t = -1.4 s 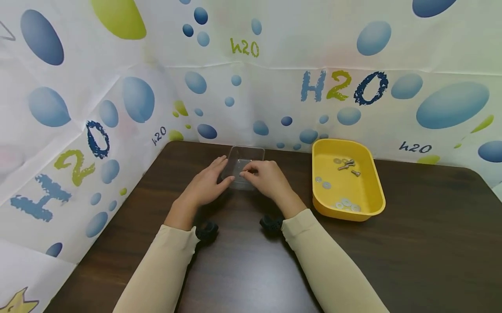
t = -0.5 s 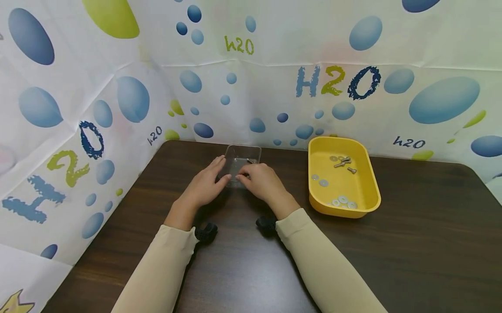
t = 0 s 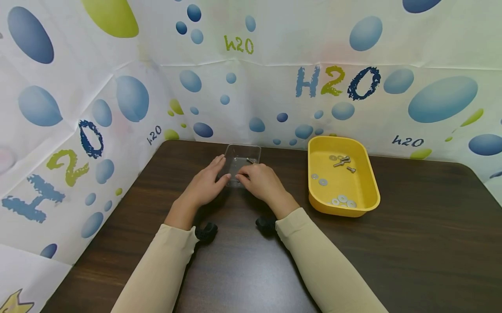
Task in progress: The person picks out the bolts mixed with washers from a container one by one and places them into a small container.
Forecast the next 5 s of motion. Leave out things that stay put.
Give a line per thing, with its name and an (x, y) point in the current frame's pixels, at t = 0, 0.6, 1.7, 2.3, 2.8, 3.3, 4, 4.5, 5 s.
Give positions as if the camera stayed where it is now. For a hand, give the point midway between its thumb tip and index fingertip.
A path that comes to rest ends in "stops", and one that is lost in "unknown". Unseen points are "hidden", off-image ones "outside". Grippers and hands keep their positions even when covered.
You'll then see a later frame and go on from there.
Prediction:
right hand: (230, 176) (230, 176) (232, 175) (239, 165) (262, 145) (317, 127) (334, 133) (327, 150) (326, 158)

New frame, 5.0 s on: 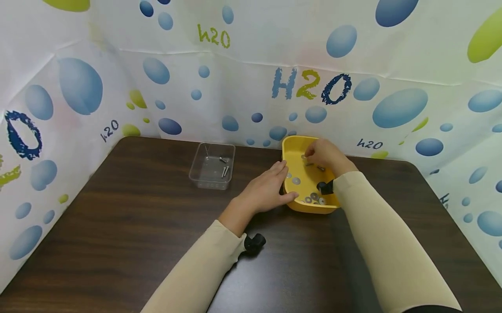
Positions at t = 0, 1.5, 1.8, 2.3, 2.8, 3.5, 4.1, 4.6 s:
right hand: (299, 159) (301, 162) (303, 164) (300, 167) (297, 167) (302, 171) (301, 171) (293, 157)

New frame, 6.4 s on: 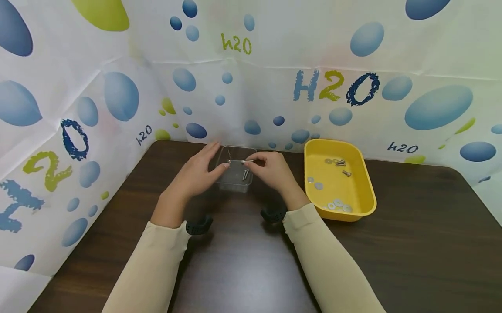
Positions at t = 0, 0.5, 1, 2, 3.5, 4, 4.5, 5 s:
silver bolt: (245, 162) (236, 171) (236, 176) hidden (236, 168) stops
left hand: (219, 153) (216, 166) (217, 167) unknown
right hand: (239, 163) (230, 172) (228, 176) (229, 181) stops

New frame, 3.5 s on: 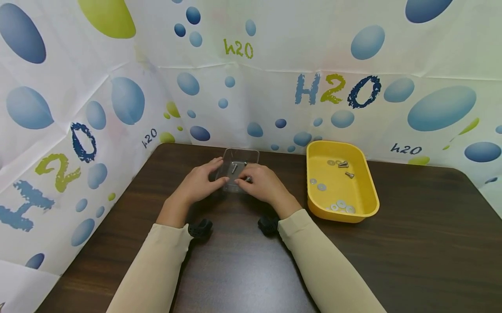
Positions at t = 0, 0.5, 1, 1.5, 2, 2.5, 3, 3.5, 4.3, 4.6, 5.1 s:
right hand: (230, 181) (230, 181) (230, 181) (230, 182) (228, 181) (258, 167) (307, 148) (330, 152) (335, 168) (336, 173) (335, 176)

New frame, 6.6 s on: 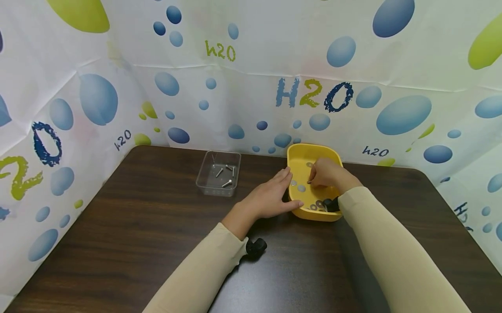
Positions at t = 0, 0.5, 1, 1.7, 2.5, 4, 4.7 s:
silver bolt: (309, 182) (307, 181) (304, 170) (296, 159) (279, 156) (229, 168) (218, 180)
right hand: (303, 185) (301, 182) (298, 172) (291, 159) (274, 158) (222, 169) (209, 182)

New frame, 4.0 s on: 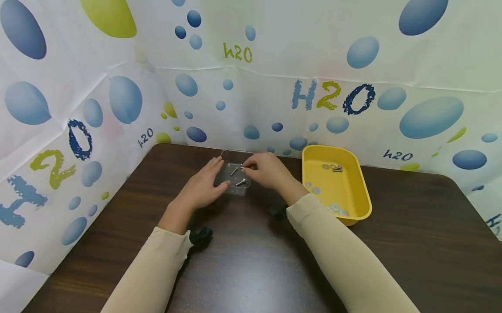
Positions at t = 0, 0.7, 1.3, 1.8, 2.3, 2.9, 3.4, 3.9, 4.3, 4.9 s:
silver bolt: (242, 169) (231, 179) hidden hidden hidden hidden (231, 170) stops
right hand: (236, 169) (223, 181) (223, 183) (223, 184) (223, 184) (227, 177) (259, 157) (299, 151) (318, 156) (326, 164)

